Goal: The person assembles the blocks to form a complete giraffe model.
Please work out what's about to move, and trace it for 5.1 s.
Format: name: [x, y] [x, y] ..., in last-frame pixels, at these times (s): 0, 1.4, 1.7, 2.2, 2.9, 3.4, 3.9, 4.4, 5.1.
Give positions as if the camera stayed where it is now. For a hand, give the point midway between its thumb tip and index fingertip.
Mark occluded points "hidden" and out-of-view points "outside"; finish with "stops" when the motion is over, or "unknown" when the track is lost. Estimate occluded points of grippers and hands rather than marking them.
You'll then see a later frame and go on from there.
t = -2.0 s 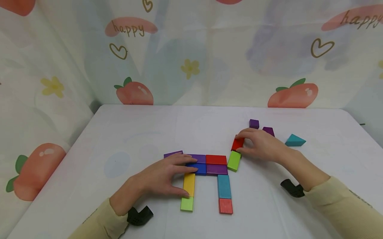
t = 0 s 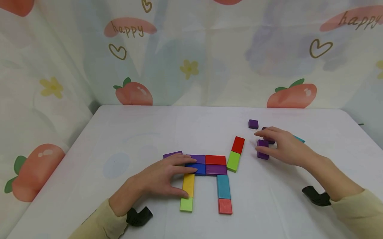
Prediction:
bright violet rectangular block: [263, 149] [251, 132] [246, 129] [242, 130] stops
dark plum rectangular block: [268, 134] hidden hidden hidden hidden hidden [268, 133] [267, 127] [247, 117]
right hand: [262, 143] [255, 133] [250, 130] [247, 130] [247, 128] [251, 127] [270, 133] [271, 128] [252, 116]

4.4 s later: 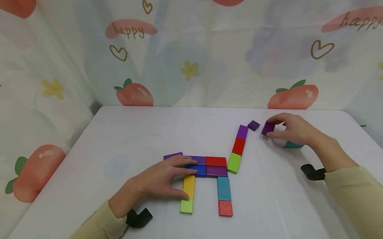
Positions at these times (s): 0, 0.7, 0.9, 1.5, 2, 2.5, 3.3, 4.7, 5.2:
dark plum rectangular block: [268, 129] [247, 118] stops
small purple square block: [254, 125] [254, 125] [254, 125] [254, 125] [254, 125] [254, 125] [256, 126] [249, 112] [249, 112]
right hand: [272, 129] [253, 117] [250, 118] [254, 119] [253, 119] [256, 117] [263, 125] [258, 112] [259, 111]

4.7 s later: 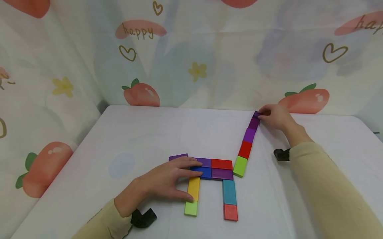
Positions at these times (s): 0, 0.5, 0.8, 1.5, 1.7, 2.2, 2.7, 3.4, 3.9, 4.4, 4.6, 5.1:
teal triangular block: [298, 150] [298, 150] [298, 150] [298, 150] [303, 147] [297, 146] [280, 127] [269, 121] stops
right hand: [265, 115] [267, 115] [274, 115] [298, 140] [301, 146] [302, 145] [286, 127] [275, 119] [279, 117] [269, 130] [259, 141] [237, 173]

